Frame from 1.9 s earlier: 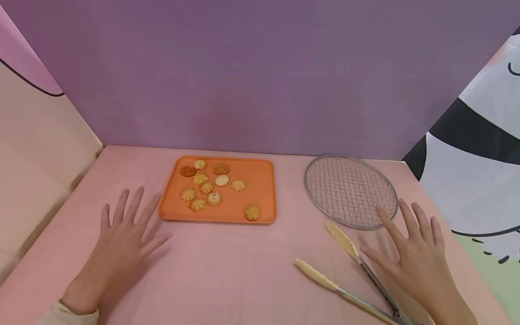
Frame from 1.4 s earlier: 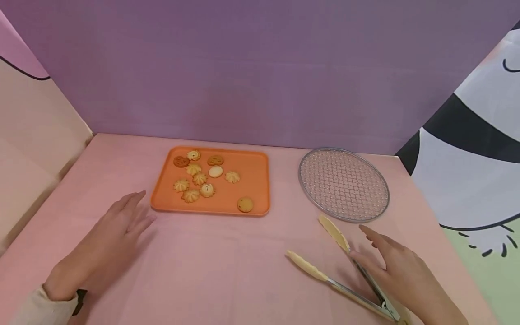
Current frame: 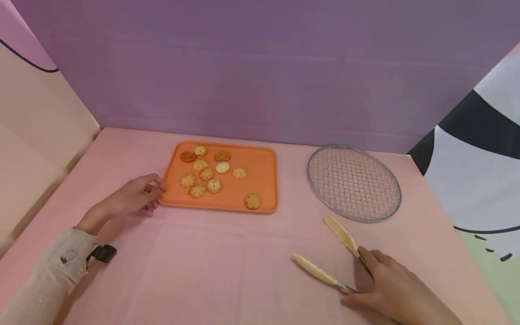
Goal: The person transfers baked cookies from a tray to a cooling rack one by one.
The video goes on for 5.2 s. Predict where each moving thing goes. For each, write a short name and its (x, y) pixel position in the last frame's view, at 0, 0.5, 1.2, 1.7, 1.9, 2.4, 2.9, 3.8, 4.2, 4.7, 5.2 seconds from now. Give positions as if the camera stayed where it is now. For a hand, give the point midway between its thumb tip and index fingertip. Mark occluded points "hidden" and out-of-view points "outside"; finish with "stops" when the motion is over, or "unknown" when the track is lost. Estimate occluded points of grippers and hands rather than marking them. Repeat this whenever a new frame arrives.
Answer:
metal tongs with cream tips: (353, 274) (352, 263) (333, 231) (322, 214) (315, 206) (296, 192) (299, 189) (298, 193) (296, 196) (294, 198) (290, 200)
right hand: (357, 272) (357, 260) (343, 231) (330, 211) (321, 204) (303, 191) (309, 190) (307, 194) (305, 197) (303, 199) (301, 200)

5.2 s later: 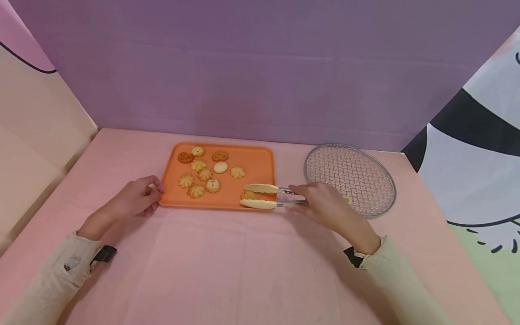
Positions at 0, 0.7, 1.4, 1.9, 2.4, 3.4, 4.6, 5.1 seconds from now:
metal tongs with cream tips: (288, 198) (295, 195) (313, 184) (328, 177) (341, 173) (358, 168) (359, 171) (352, 167)
round golden chocolate chip cookie: (249, 196) (254, 191) (272, 177) (289, 167) (305, 163) (328, 154) (328, 157) (327, 160)
right hand: (299, 197) (303, 195) (320, 185) (334, 178) (348, 174) (367, 170) (367, 172) (360, 169)

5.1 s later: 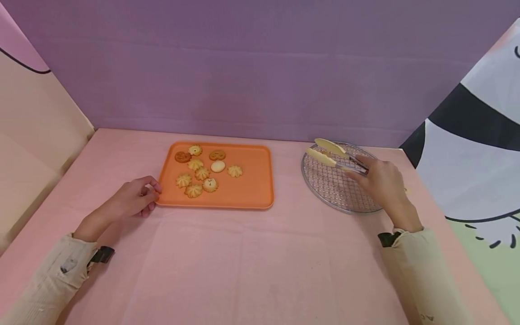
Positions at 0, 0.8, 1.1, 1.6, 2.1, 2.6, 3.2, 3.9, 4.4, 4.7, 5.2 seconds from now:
metal tongs with cream tips: (349, 164) (312, 174) (305, 179) (284, 177) (270, 177) (269, 178) (272, 176) (272, 176) (278, 174) (280, 174) (292, 174)
star-shaped butter cookie: (235, 171) (235, 171) (235, 171) (235, 171) (235, 171) (235, 171) (235, 171) (236, 169) (241, 167) (243, 167) (253, 165)
right hand: (357, 166) (319, 175) (312, 180) (293, 178) (279, 178) (277, 180) (279, 177) (280, 177) (286, 175) (288, 175) (299, 175)

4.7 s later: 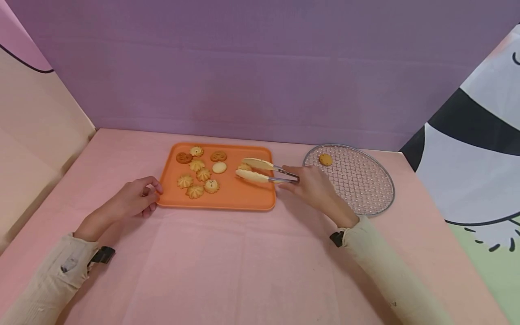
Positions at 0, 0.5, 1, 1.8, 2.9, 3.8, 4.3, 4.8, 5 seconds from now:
metal tongs with cream tips: (282, 175) (294, 176) (308, 176) (331, 168) (366, 167) (374, 172) stops
star-shaped butter cookie: (245, 168) (254, 166) (268, 163) (291, 151) (329, 146) (344, 153) (342, 156) stops
right hand: (289, 177) (300, 177) (315, 177) (339, 171) (372, 168) (381, 173) stops

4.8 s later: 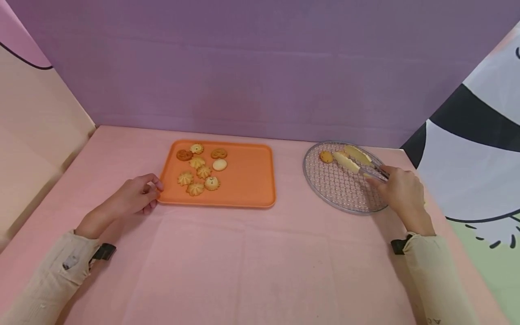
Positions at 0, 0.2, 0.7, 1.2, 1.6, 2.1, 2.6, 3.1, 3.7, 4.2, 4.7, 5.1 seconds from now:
metal tongs with cream tips: (372, 170) (373, 170) (370, 169) (350, 169) (326, 175) (299, 180) (274, 186) (257, 186) (251, 189) stops
right hand: (379, 174) (380, 173) (376, 171) (357, 170) (333, 177) (307, 183) (283, 186) (267, 187) (261, 190) stops

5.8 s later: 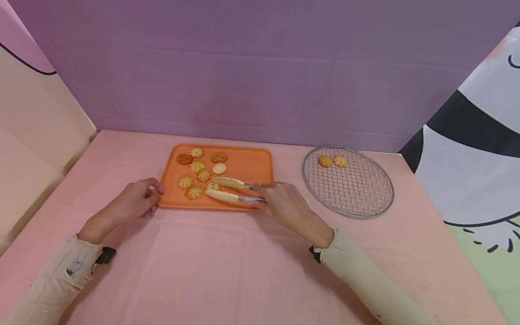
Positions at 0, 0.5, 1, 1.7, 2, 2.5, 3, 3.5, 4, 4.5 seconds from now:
metal tongs with cream tips: (252, 193) (258, 192) (267, 192) (293, 188) (311, 182) (345, 172) (378, 168) (391, 173) (392, 177) (390, 179)
pale round cookie with dark specks: (213, 187) (218, 185) (226, 182) (252, 174) (268, 163) (304, 147) (338, 143) (353, 150) (358, 156) (357, 160)
right hand: (261, 194) (267, 193) (276, 193) (302, 191) (317, 183) (351, 172) (380, 172) (395, 177) (396, 181) (396, 183)

